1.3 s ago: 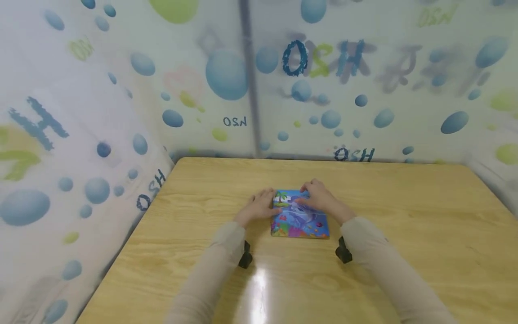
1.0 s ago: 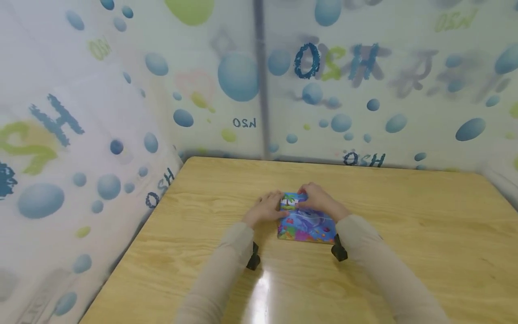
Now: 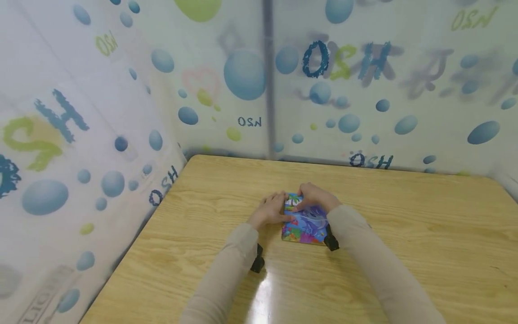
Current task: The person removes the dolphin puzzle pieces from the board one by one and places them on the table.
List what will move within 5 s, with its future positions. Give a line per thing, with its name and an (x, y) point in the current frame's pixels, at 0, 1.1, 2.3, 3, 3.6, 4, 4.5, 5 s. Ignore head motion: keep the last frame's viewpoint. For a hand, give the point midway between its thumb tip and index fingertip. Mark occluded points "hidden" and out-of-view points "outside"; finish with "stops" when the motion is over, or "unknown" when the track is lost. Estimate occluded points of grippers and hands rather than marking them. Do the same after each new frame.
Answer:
palm tree corner puzzle piece: (293, 201) (332, 197) (349, 202) hidden hidden hidden hidden hidden
right hand: (292, 203) (326, 193) (348, 200) (313, 197) (299, 203) stops

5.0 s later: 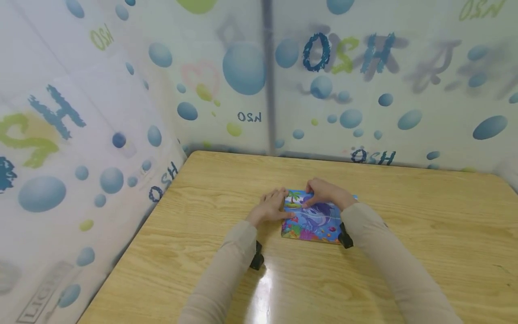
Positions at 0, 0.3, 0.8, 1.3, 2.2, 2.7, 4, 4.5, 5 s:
dolphin back and sky puzzle piece: (308, 197) (308, 197) (311, 198) (316, 194) (374, 199) (376, 203) stops
right hand: (300, 200) (300, 199) (305, 197) (314, 192) (376, 195) (378, 200) (322, 201) (322, 200) (322, 196)

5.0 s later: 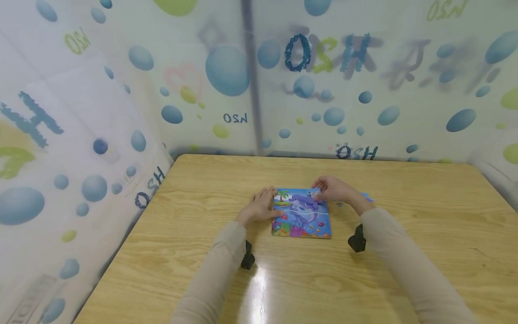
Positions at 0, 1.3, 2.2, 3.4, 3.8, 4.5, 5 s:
blue sky corner puzzle piece: (316, 193) (383, 196) (384, 200) stops
island and water edge puzzle piece: (282, 209) (282, 209) (282, 209) (282, 209) (282, 210) (283, 208) (294, 202)
right hand: (309, 194) (378, 190) (379, 192) (279, 208) (278, 211) (281, 209) (292, 203)

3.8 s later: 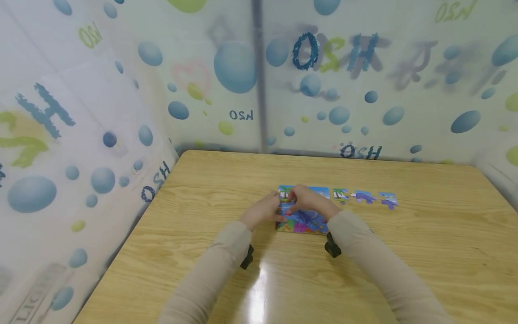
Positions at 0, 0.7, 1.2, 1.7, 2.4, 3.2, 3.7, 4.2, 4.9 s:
island and water edge puzzle piece: (286, 207) (287, 205) (298, 200) (335, 197) (343, 209) stops
right hand: (283, 207) (285, 206) (297, 200) (335, 193) (347, 206) (327, 200) (299, 204) stops

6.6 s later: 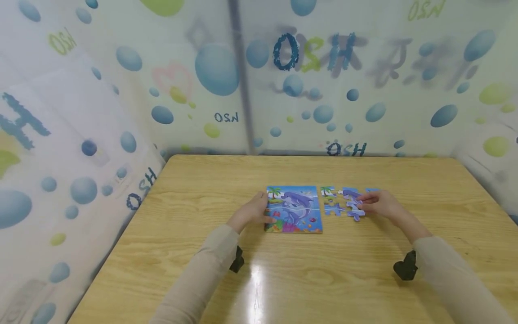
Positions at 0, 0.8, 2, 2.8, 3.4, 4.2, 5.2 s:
blue water edge puzzle piece: (312, 209) (312, 209) (312, 209) (311, 205) (311, 204) (313, 204) (374, 206)
right hand: (353, 203) (353, 205) (301, 203) (302, 204) (305, 205) (308, 203) (371, 203)

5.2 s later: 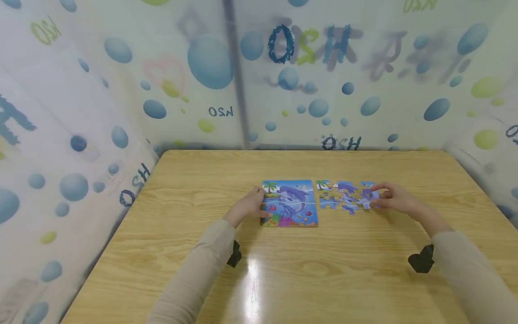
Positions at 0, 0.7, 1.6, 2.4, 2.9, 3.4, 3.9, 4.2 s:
coral corner puzzle piece: (271, 220) (271, 220) (271, 220) (272, 215) (271, 213) (292, 210) (327, 214) (331, 219)
right hand: (366, 196) (369, 197) (276, 205) (268, 212) (268, 207) (291, 202) (325, 208) (330, 215)

